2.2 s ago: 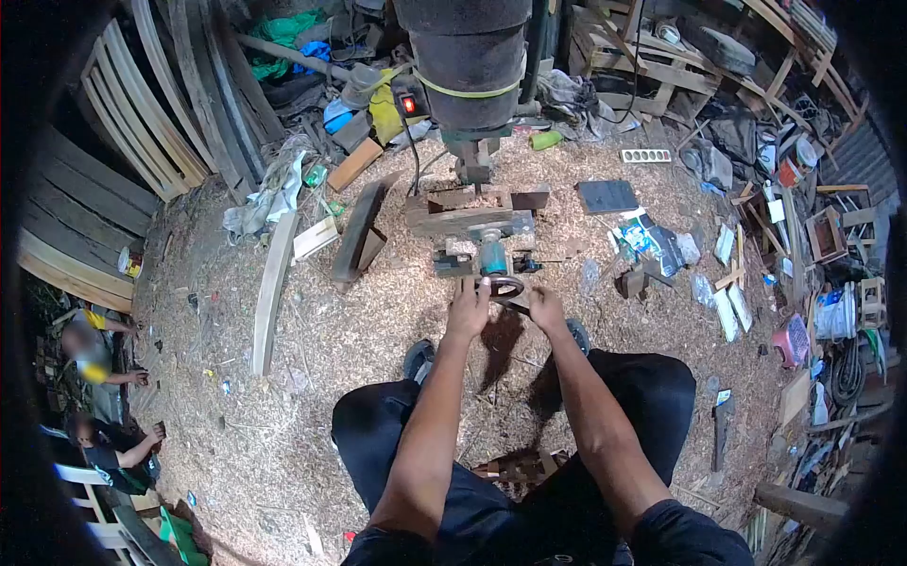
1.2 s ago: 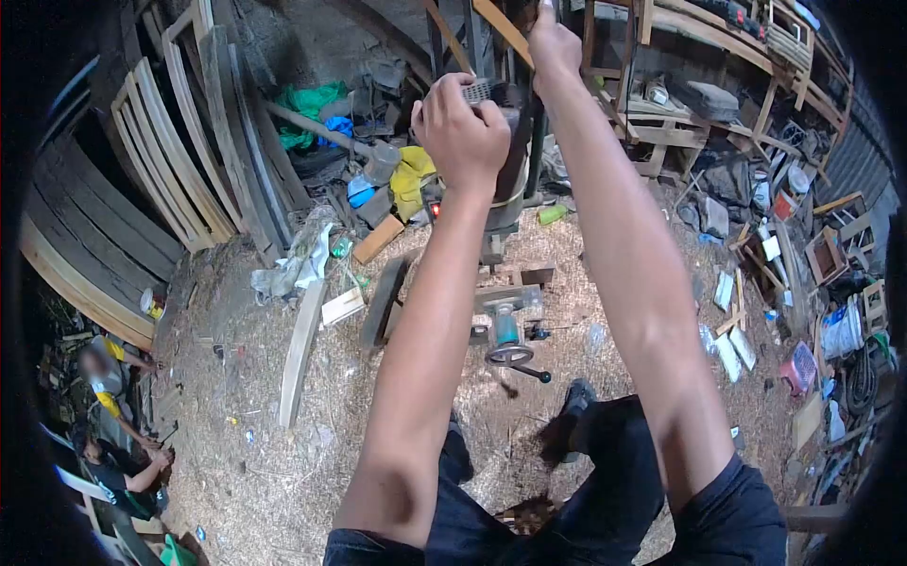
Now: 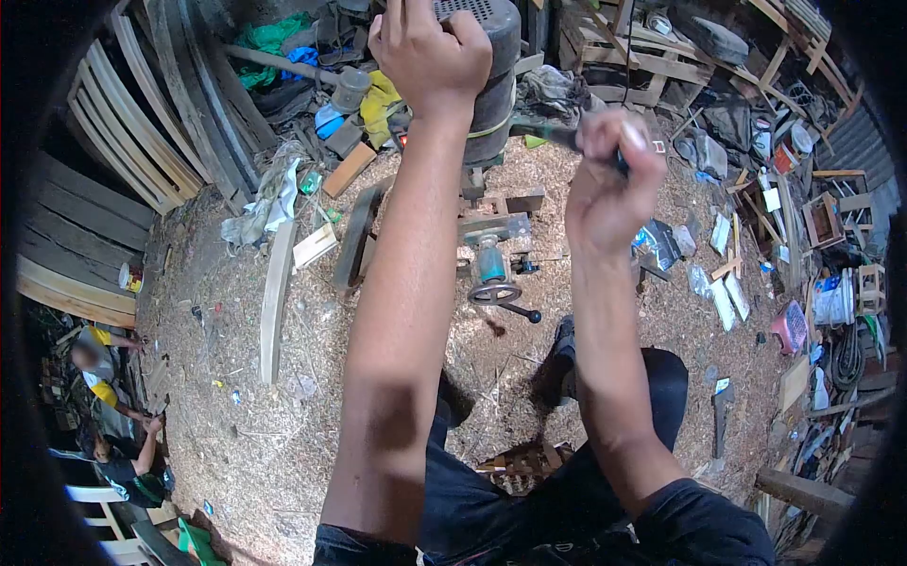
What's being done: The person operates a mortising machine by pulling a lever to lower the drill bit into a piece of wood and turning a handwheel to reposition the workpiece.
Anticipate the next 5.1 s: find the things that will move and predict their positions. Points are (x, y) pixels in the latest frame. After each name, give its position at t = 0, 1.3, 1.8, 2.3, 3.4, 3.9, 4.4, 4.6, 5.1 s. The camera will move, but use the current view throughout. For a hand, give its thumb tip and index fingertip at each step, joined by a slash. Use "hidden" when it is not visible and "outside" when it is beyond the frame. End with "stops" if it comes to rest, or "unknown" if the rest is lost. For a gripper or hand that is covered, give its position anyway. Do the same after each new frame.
green feed lever with black grip: (564, 137) (551, 169) (529, 1) outside (519, 71) stops
left hand: (450, 5)/outside (451, 21)/(453, 10) outside outside (480, 301)/(473, 282) (479, 298)/(472, 281) (471, 297)/(465, 282) (477, 297)/(471, 281) (485, 304)/(476, 285)
right hand: (630, 134)/(603, 145) (614, 242)/(591, 251) outside outside (520, 293)/(534, 290) (513, 312)/(525, 315) (512, 310)/(522, 315) (522, 309)/(531, 315) (529, 309)/(535, 315)

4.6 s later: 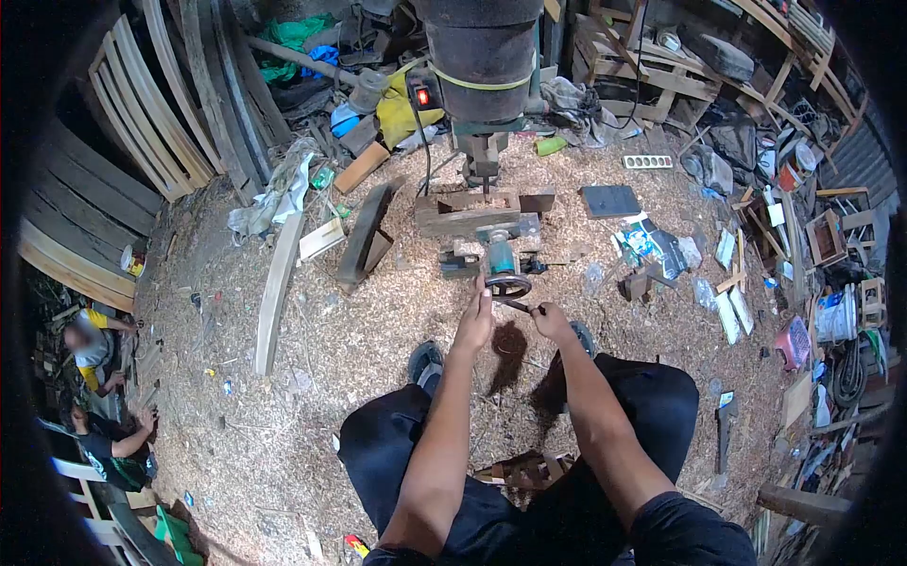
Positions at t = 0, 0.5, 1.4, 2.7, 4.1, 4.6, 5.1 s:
green feed lever with black grip: (537, 54) (537, 54) (537, 54) outside hidden (551, 52) (555, 51)
left hand: (486, 287)/(480, 274) (494, 295)/(485, 277) (443, 138)/(433, 117) outside unknown
right hand: (528, 308)/(537, 315) (535, 311)/(541, 318) (587, 89)/(610, 73) outside unknown

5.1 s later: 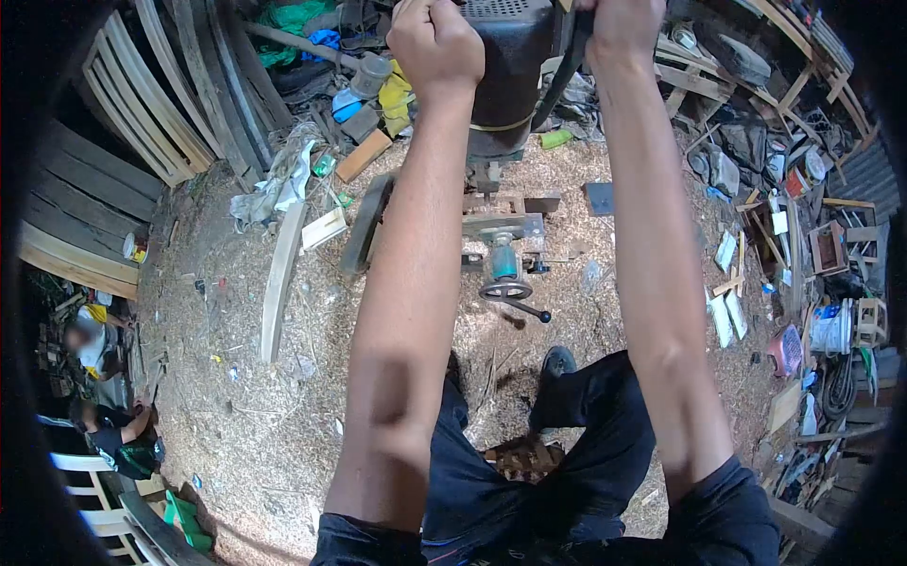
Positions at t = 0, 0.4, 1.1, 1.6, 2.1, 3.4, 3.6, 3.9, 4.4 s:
green feed lever with black grip: (564, 74) (584, 99) (579, 121) (579, 152) (564, 194) (568, 2) (563, 9) (564, 17) (559, 11)
left hand: outside (443, 6)/(458, 3) (443, 18)/(467, 12) (458, 78)/(408, 51) (453, 236)/(422, 204) (449, 208)/(429, 187) stops
right hand: outside (666, 41)/(625, 53) (650, 166)/(623, 177) (636, 234)/(612, 233) (607, 296)/(591, 285) outside outside outside outside

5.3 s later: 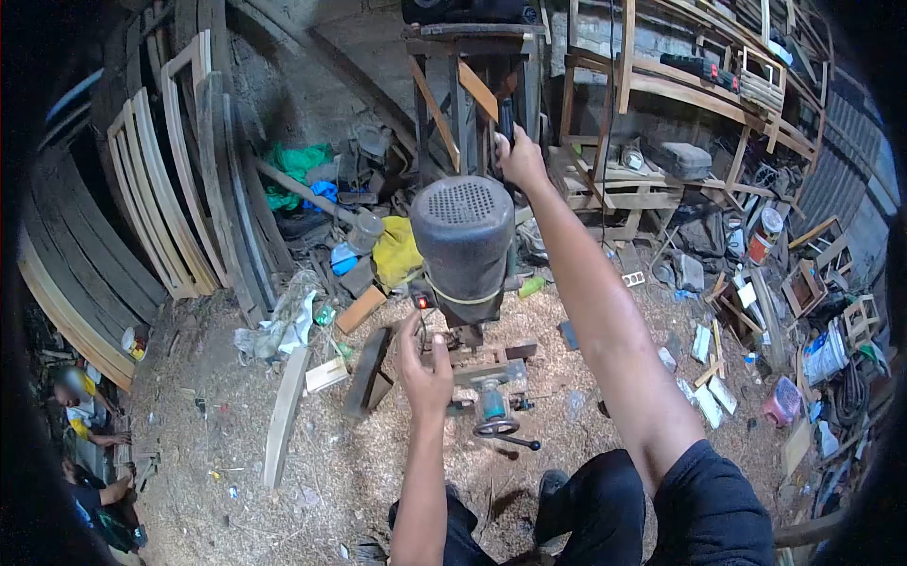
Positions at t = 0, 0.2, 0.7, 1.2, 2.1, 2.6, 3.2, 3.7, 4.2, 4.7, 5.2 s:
green feed lever with black grip: (506, 153) (505, 146) (507, 168) (512, 234) (512, 234) (512, 234) (507, 175) (520, 210) (524, 236) (539, 297) (540, 335)
left hand: (438, 339)/(418, 314) (433, 293)/(411, 271) (431, 278)/(408, 250) (488, 428)/(482, 413) (491, 438)/(482, 417) (446, 267)/(430, 241) (447, 199)/(440, 180) (447, 211)/(446, 196) (450, 215)/(448, 203) (455, 229)/(453, 217) (454, 232)/(439, 210)
right hand: (497, 136)/(506, 135) (495, 136)/(506, 134) (499, 159)/(513, 151) (535, 413)/(544, 407) (537, 435)/(539, 427) (540, 236)/(552, 214) (481, 88)/(503, 102) (526, 119)/(514, 138) (540, 148)/(527, 158) (573, 296)/(562, 314) (555, 323)/(549, 366)

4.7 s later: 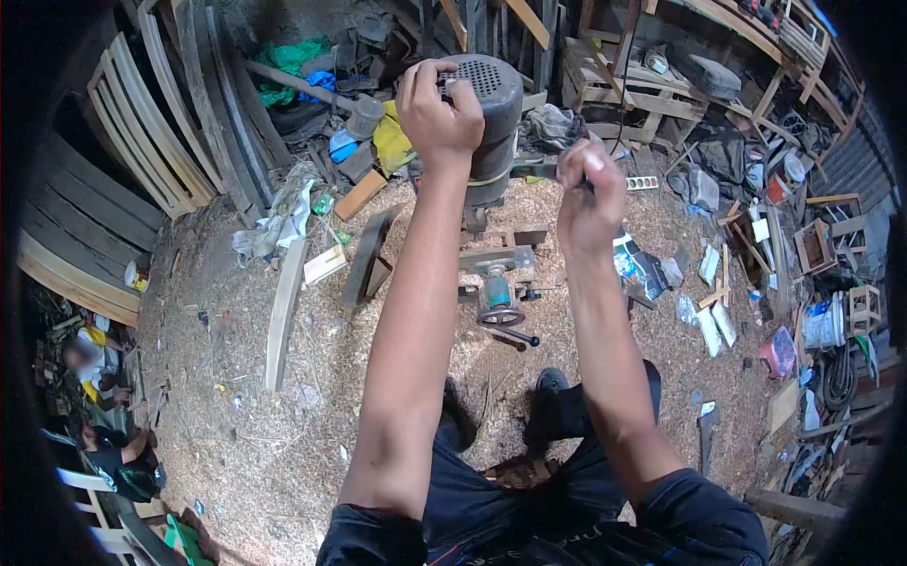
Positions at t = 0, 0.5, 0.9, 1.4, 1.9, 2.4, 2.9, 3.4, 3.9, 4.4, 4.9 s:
green feed lever with black grip: (550, 168) (548, 211) (547, 204) (542, 249) (537, 250) (533, 257) (527, 251) (538, 232) (537, 104) (519, 62) (512, 50)
left hand: (454, 80)/(453, 70) (454, 85)/(436, 63) (462, 271)/(451, 255) (488, 307)/(480, 286) (487, 315)/(484, 296) (492, 315)/(490, 294) (488, 325)/(490, 305) (467, 313)/(467, 291) (446, 116)/(414, 89) (440, 56)/(428, 37) (443, 51)/(434, 38)
right hand: (594, 157)/(578, 180) (568, 192)/(559, 242) (549, 236)/(555, 242) (539, 308)/(547, 276) (536, 310)/(548, 281) (533, 324)/(544, 295) (529, 325)/(543, 295) (548, 286)/(560, 256) (550, 26)/(551, 36) outside/(526, 1) outside

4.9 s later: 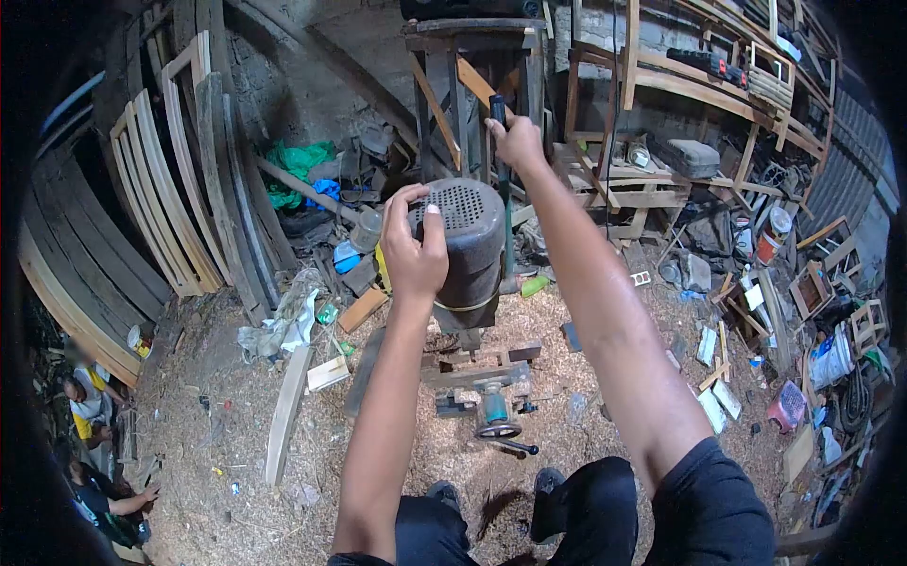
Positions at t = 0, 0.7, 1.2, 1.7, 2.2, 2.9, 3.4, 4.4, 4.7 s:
green feed lever with black grip: (502, 167) (505, 196) (505, 196) (505, 196) (505, 196) (505, 196) (510, 170) (520, 220) (525, 226)
left hand: (431, 209)/(423, 192) (456, 414)/(443, 397) (484, 466)/(470, 435) (492, 465)/(478, 433) (485, 457)/(478, 433) (461, 194)/(441, 172) (457, 206)/(445, 187) (456, 221)/(452, 213) (456, 225)/(454, 216)
right hand: (488, 121)/(501, 125) (535, 402)/(546, 392) (524, 473)/(537, 447) (516, 477)/(532, 447) (524, 456)/(538, 439) (516, 152)/(532, 142) (486, 81)/(501, 103) (525, 133)/(512, 163) (536, 159)/(521, 182)

